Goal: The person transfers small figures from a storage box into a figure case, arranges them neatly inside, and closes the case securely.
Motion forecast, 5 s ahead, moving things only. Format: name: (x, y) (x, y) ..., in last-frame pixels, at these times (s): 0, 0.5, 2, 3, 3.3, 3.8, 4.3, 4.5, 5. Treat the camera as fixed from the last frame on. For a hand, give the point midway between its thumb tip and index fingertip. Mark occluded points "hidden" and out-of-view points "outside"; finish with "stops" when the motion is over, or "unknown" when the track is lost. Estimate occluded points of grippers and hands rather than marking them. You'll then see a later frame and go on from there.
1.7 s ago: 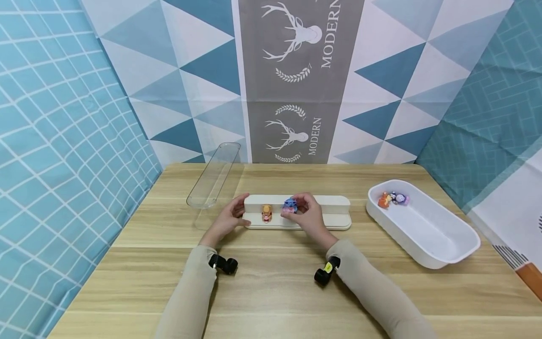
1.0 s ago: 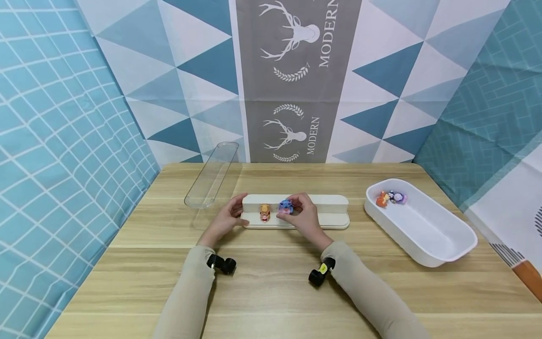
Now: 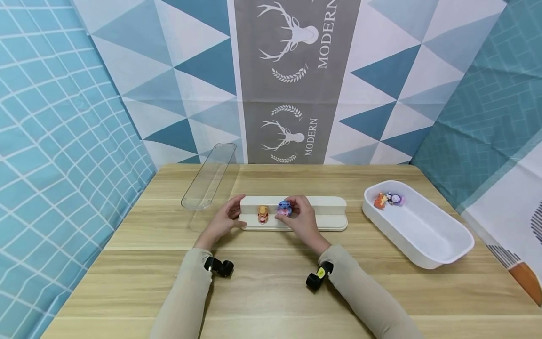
right hand: (275, 210) (275, 210) (301, 196) (323, 193) (330, 191) (345, 191) (360, 187) (364, 187) (373, 189)

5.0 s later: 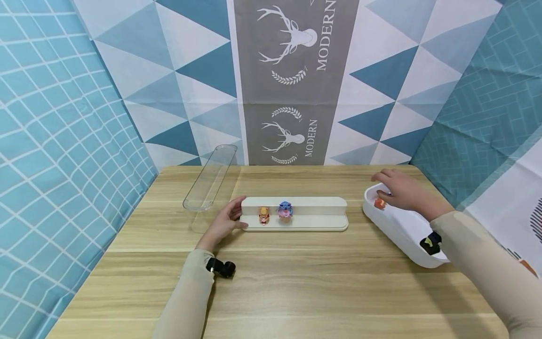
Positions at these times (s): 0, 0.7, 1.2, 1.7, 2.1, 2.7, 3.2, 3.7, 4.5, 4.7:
right hand: (373, 189) (383, 191) (383, 198) (379, 200) (381, 203) (380, 202) (380, 202) (377, 203) (375, 197) (375, 197)

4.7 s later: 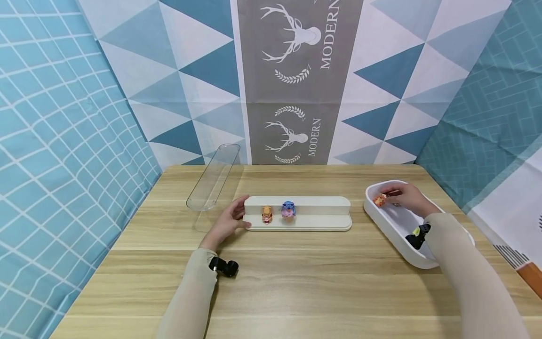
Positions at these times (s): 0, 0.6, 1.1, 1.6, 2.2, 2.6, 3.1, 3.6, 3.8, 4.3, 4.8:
orange striped tiger figure: (380, 200) (381, 197) (382, 194) (378, 191) (370, 188) (362, 189) (351, 191) (341, 196) (335, 199) (326, 203) (320, 207)
right hand: (379, 197) (381, 193) (382, 189) (379, 186) (371, 184) (363, 184) (352, 186) (340, 191) (335, 194) (325, 199) (318, 203)

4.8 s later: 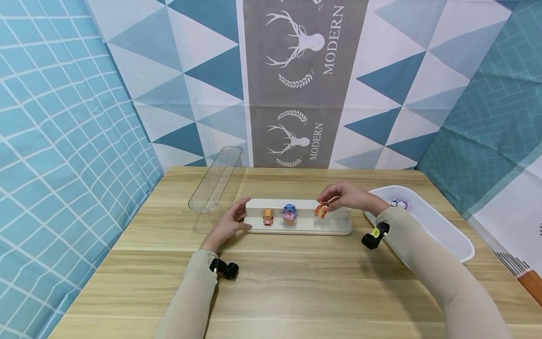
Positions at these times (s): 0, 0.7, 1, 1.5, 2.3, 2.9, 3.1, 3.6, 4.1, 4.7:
orange striped tiger figure: (322, 210) (313, 216) stops
right hand: (319, 206) (310, 213) (309, 216) (307, 218) (304, 219) (304, 217) (304, 217) (306, 216) (314, 210) (336, 202)

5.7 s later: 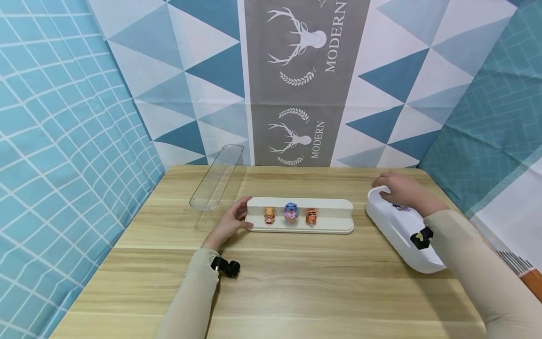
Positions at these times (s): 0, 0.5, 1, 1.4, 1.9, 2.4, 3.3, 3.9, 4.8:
purple and white figure: (401, 206) (401, 206) (401, 206) (401, 206) (401, 206) (395, 203) (395, 198) (393, 197) (389, 199)
right hand: (374, 192) (387, 194) (392, 197) (395, 200) (396, 203) (396, 205) (392, 201) (389, 201) (386, 201)

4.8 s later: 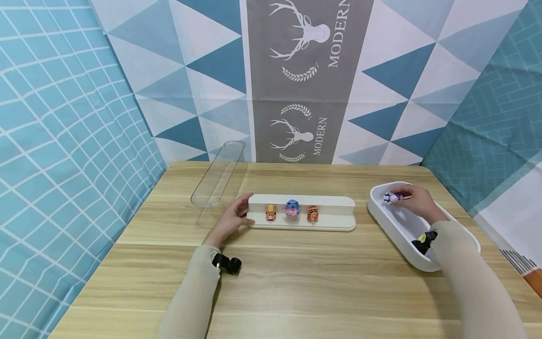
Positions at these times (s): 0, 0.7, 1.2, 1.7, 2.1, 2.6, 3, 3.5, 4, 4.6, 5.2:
purple and white figure: (393, 198) (394, 196) (393, 191) (390, 188) (385, 185) (377, 185) (371, 187) (361, 193) (354, 198) (346, 204) (341, 209)
right hand: (389, 199) (391, 196) (390, 191) (387, 187) (383, 185) (375, 185) (368, 187) (358, 193) (350, 200) (342, 206) (336, 212)

